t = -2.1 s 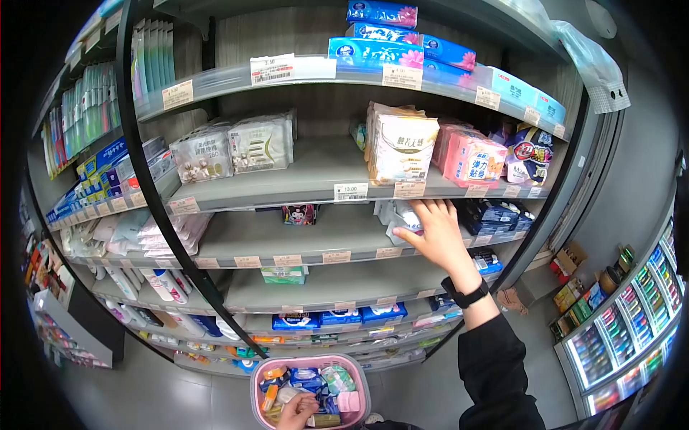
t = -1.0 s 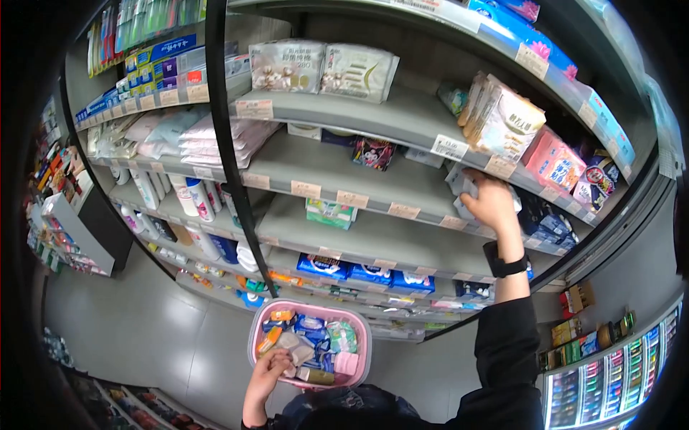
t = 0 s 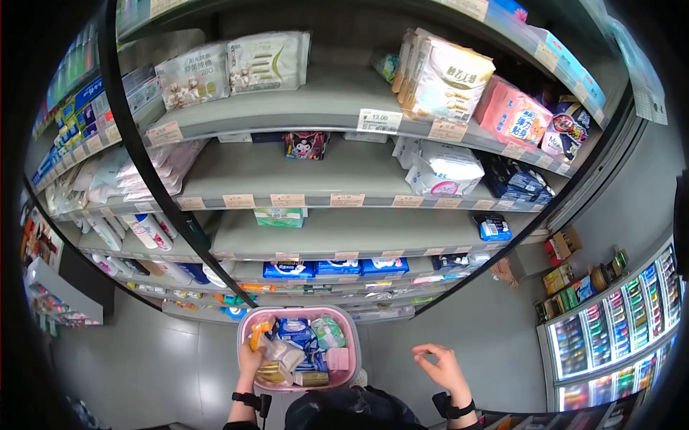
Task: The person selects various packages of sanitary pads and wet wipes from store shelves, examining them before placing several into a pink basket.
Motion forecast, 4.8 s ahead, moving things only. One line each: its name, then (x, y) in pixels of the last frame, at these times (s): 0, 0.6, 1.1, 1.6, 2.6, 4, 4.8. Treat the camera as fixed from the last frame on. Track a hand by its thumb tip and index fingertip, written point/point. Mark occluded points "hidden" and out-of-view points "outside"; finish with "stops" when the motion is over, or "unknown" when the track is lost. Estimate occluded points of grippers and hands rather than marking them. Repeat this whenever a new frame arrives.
orange soap bar pack: (259, 334) (296, 338) (322, 338) (289, 335) (256, 296) hidden hidden
orange soap bar pack: (265, 324) (265, 324) (265, 324) (265, 324) (265, 324) (265, 324) (288, 331)
left hand: (260, 349)/(252, 340) (298, 346)/(287, 328) (305, 355)/(287, 330) (282, 340)/(281, 330) (252, 295)/(256, 303) (254, 289)/(253, 292) (271, 322)/(280, 329)
right hand: (417, 357)/(415, 350) (328, 360)/(331, 326) (331, 349)/(331, 324) (323, 352)/(319, 332) (388, 382)/(386, 373) (388, 380)/(387, 372) (385, 373)/(384, 364)

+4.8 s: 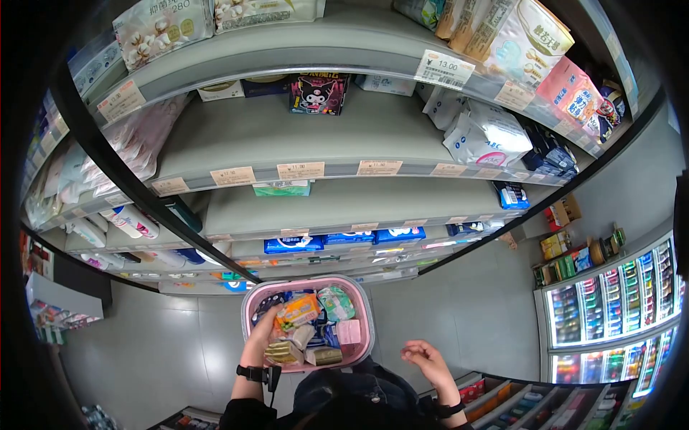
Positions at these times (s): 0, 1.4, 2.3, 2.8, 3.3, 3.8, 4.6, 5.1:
orange soap bar pack: (297, 312) (263, 275) (254, 263) hidden hidden hidden hidden hidden
left hand: (278, 304)/(288, 309) (262, 276)/(266, 276) (251, 260)/(252, 259) (251, 256)/(247, 259) (245, 304)/(245, 304) (221, 375)/(220, 376) (263, 349)/(262, 347) unknown
right hand: (408, 355)/(406, 345) (419, 347)/(417, 335) (414, 352)/(412, 340) (414, 352)/(411, 341) (402, 341)/(396, 335) (360, 341)/(348, 335) (362, 338)/(349, 327) unknown

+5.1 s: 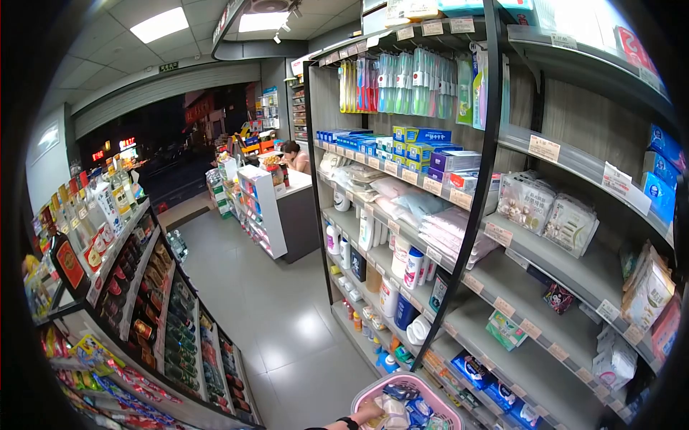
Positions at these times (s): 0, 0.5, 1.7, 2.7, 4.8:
gold and white sanitary pad packs: (372, 421) hidden (376, 420) outside (498, 427)

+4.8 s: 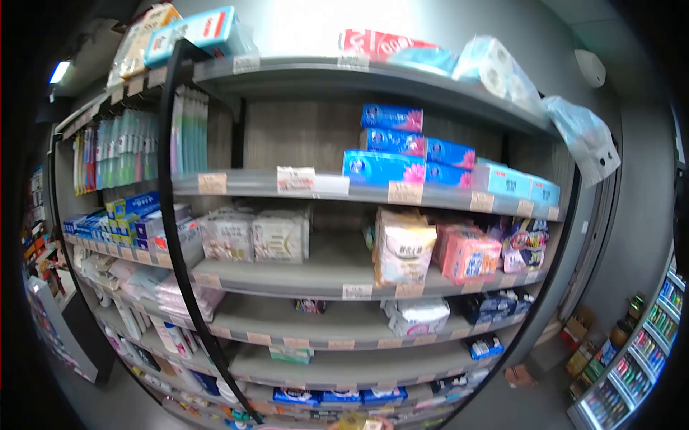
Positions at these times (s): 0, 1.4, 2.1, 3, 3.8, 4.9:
gold and white sanitary pad packs: (355, 424) outside outside (274, 370) (251, 303) (257, 295)
left hand: outside/(346, 423) outside outside (294, 387)/(260, 354) (258, 298)/(242, 281) outside
right hand: outside/(380, 418) outside/(387, 425) outside/(386, 427) outside outside outside

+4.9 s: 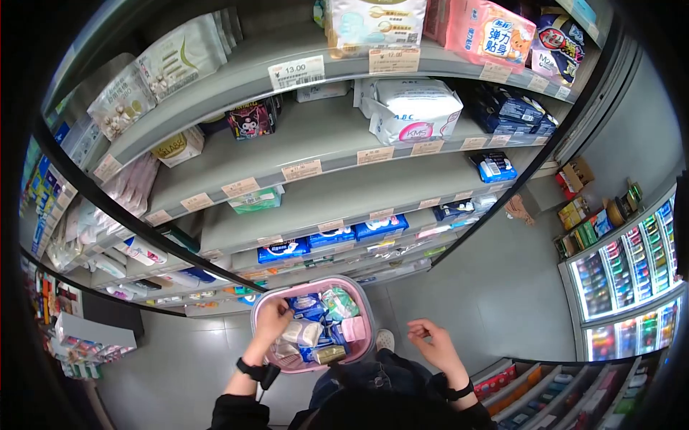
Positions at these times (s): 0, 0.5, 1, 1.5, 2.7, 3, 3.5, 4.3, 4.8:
gold and navy sanitary pad pack: (329, 354) (329, 354) (332, 350) (334, 350) (340, 317) (213, 223) (196, 147) (201, 142) (208, 139)
left hand: (289, 312)/(284, 311) (322, 338)/(322, 343) (327, 348)/(324, 343) (334, 359)/(330, 344) (353, 334)/(321, 301) (237, 245)/(194, 216) (214, 141)/(156, 131) (213, 142)/(188, 132) (216, 151)/(209, 146)
right hand: (413, 335)/(412, 325) (406, 342)/(404, 330) (405, 336)/(403, 325) (393, 336)/(390, 324) (369, 350)/(366, 310) (397, 339)/(396, 310) (443, 331)/(446, 310) (438, 336)/(439, 318) (427, 336)/(428, 318)

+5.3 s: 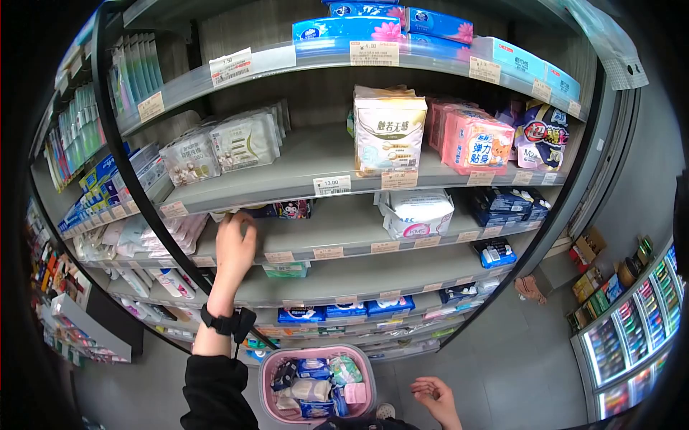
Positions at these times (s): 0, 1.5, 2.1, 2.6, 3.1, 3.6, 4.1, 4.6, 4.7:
white and lavender wipes pack: (311, 389) (313, 388) (301, 386) (270, 417) outside (238, 423) (184, 390) (186, 392) (188, 394)
left hand: (252, 230)/(249, 221) (310, 394)/(313, 379) (309, 393)/(300, 383) (267, 410)/(273, 408) (265, 423)/(270, 418) (238, 415)/(245, 412) (191, 387)/(201, 386) (194, 390)/(203, 388) (195, 391)/(205, 389)
right hand: (415, 395)/(418, 381) (381, 414)/(380, 410) (371, 419)/(369, 414) outside outside outside outside/(264, 429) outside/(267, 429) outside/(272, 429)

